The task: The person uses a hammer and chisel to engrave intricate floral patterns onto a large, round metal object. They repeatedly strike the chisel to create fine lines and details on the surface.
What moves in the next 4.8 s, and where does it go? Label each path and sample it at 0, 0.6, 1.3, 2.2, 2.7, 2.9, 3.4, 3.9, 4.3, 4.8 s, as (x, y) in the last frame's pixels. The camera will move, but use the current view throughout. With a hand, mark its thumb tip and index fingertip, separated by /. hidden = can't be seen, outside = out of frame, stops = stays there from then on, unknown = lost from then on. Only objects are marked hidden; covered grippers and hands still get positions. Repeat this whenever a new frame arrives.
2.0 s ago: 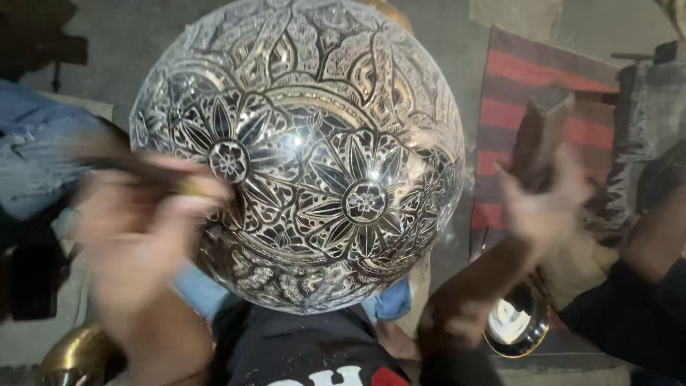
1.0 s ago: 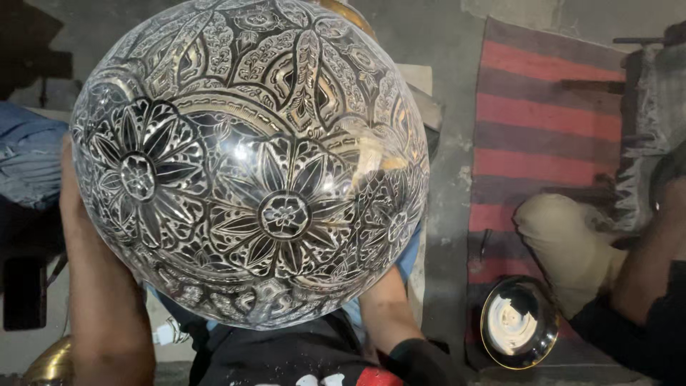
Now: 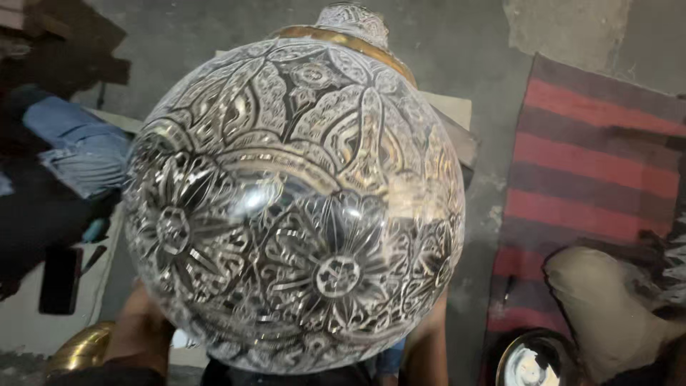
large round engraved metal vase: (295, 196) (328, 178) (328, 180) (324, 197) stops
small metal chisel: hidden hidden hidden (120, 152) (205, 229) (240, 217) (297, 258) (311, 258) (323, 275) (342, 283)
wooden mallet stick with red tape: hidden hidden hidden hidden (480, 318) (545, 316) (577, 272) (592, 205) (641, 267) (656, 274)
left hand: (217, 141)/(235, 138) (243, 143)/(261, 136) (203, 100)/(221, 91) (111, 137)/(127, 136) (226, 253)/(223, 223) (255, 261)/(259, 227) (289, 293)/(293, 243) (293, 286)/(304, 244) (299, 288)/(320, 257) (299, 286)/(327, 262)
right hand: (439, 269)/(411, 250) (510, 223)/(506, 189) (493, 228)/(505, 193) (466, 291)/(485, 270) (498, 290)/(511, 291) (556, 288)/(584, 286) (501, 260)/(536, 249) (554, 268)/(574, 232) (583, 264)/(584, 229) (579, 269)/(591, 210)

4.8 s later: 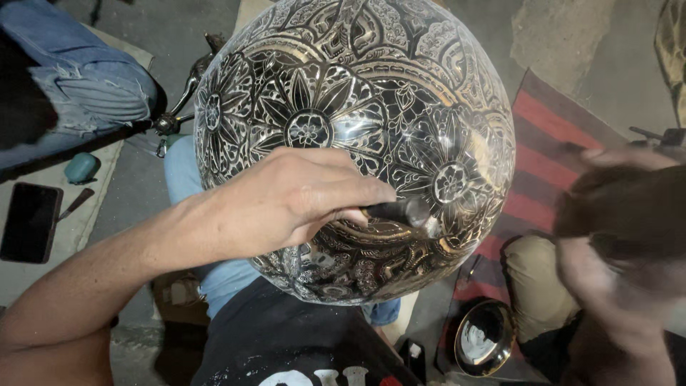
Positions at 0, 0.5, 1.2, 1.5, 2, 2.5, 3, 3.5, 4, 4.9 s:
small metal chisel: (397, 211) (400, 206) (398, 205) (399, 207) (396, 200) (402, 205) (400, 201) (395, 200) (391, 200) (387, 188)
wooden mallet stick with red tape: (627, 212) (528, 180) (574, 179) (625, 208) (516, 190) (625, 185) (627, 187) (510, 177) (619, 168) (644, 154)
left hand: (351, 214)/(390, 192) (343, 211)/(395, 194) (352, 212)/(390, 191) (354, 215)/(388, 191) (365, 209)/(398, 184) (366, 219)/(391, 190) (364, 216)/(388, 185) (365, 212)/(389, 181) (360, 216)/(385, 183) (355, 207)/(381, 175)
right hand: (567, 215)/(602, 166) (558, 200)/(589, 183) (561, 216)/(601, 169) (566, 194)/(584, 166) (559, 196)/(615, 155) (553, 183)/(600, 155) (542, 193)/(587, 146) (550, 186)/(575, 126) (549, 178)/(572, 122) (543, 155)/(569, 112)

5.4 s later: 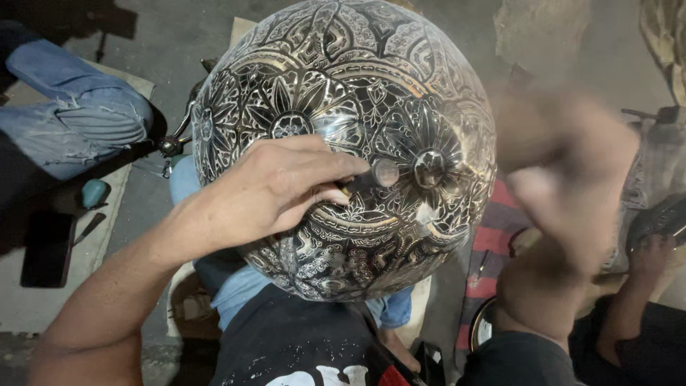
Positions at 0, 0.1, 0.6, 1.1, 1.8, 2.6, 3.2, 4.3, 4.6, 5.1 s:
small metal chisel: (371, 178) (369, 182) (366, 174) (308, 168) (309, 172) (319, 190) hidden (325, 137) (354, 103) (340, 100)
wooden mallet stick with red tape: (547, 129) (536, 132) (604, 103) (397, 134) (303, 109) (233, 122) (286, 172) (366, 107) (388, 90) hidden
left hand: (348, 203)/(359, 167) (348, 205)/(360, 170) (350, 202)/(359, 162) (325, 192)/(314, 162) (319, 196)/(318, 184) (312, 205)/(317, 187) (302, 212)/(317, 194) (343, 167)/(333, 130) (363, 144)/(351, 108) (364, 134)/(332, 107)
right hand: (527, 138)/(533, 92) (516, 160)/(517, 95) (522, 139)/(532, 75) (479, 157)/(448, 112) (450, 113)/(422, 74) (428, 116)/(371, 83) (414, 129)/(362, 110) (455, 133)/(427, 80) (460, 115)/(446, 70) unknown

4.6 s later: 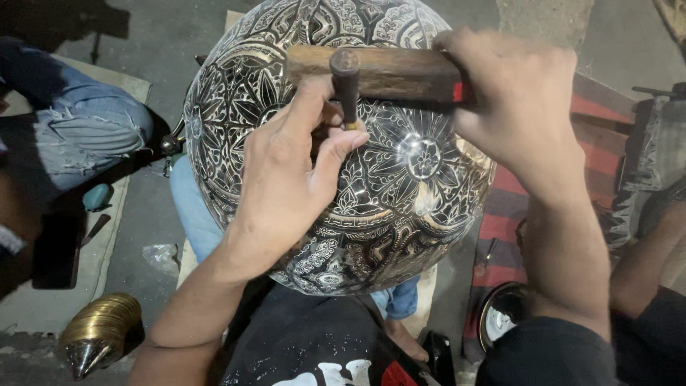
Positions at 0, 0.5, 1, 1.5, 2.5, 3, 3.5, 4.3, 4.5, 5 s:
small metal chisel: (346, 90) (331, 88) (335, 64) (332, 66) (334, 62) (319, 67) (324, 85) (342, 112) (344, 113) (347, 109)
wooden mallet stick with red tape: (384, 75) hidden hidden hidden hidden hidden hidden (266, 59) (302, 65) outside
left hand: (358, 132)/(343, 95) (358, 122)/(324, 95) (363, 104)/(325, 77) (363, 102)/(324, 80) (353, 104)/(328, 74) (336, 111)/(315, 81) (336, 120)/(320, 89) (335, 140)/(332, 107) (336, 137)/(335, 106) (335, 142)/(339, 102)

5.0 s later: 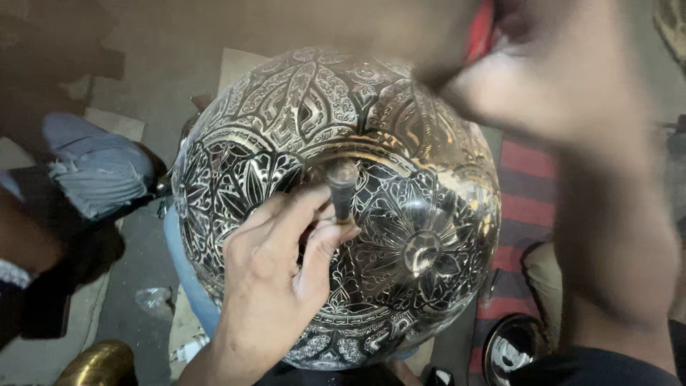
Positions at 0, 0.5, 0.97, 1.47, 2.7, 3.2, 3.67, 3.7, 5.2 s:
small metal chisel: (342, 191) (352, 199) (331, 188) (342, 198) (310, 201) (315, 200) (319, 203) (321, 207) (352, 220)
wooden mallet stick with red tape: (279, 27) (286, 171) (246, 58) hidden (203, 139) (342, 42) (257, 164) (251, 172) (246, 176)
left hand: (330, 225)/(333, 185) (327, 225)/(339, 188) (341, 218)/(326, 181) (347, 214)/(325, 187) (338, 224)/(319, 212) (343, 225)/(325, 213) (345, 229)/(328, 216) (346, 231)/(328, 217) (346, 243)/(342, 222)
right hand: (481, 107)/(451, 65) (444, 109)/(414, 63) (461, 107)/(445, 54) unknown

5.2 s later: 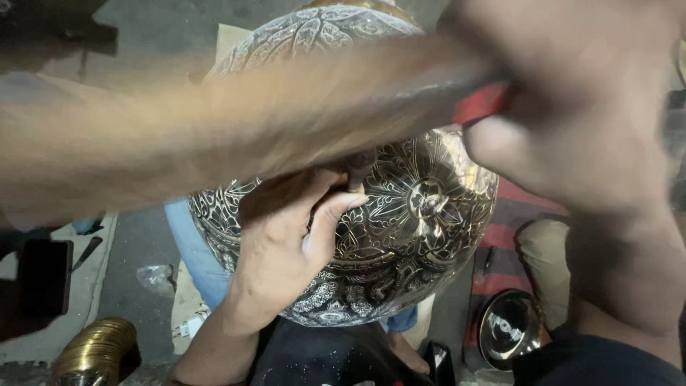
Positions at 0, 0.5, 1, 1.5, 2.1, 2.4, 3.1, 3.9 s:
small metal chisel: (357, 174) (358, 181) (340, 176) (335, 183) (337, 180) (330, 171) (332, 167) (332, 179)
wooden mallet stick with red tape: (257, 123) (268, 94) (298, 110) (266, 158) (298, 141) (298, 103) (260, 101) (293, 129)
left hand: (351, 196)/(347, 176) (342, 200)/(347, 175) (341, 199)/(338, 180) (337, 200)/(330, 188) (338, 196)/(332, 181) (335, 197)/(327, 178) (336, 200)/(334, 188) (334, 198)/(332, 186)
right hand: (486, 108)/(471, 63) (472, 119)/(473, 77) (484, 106)/(486, 78) (423, 132)/(405, 81) (501, 76)/(452, 27) (436, 73)/(433, 22) (457, 99)/(425, 42) (450, 103)/(426, 53)

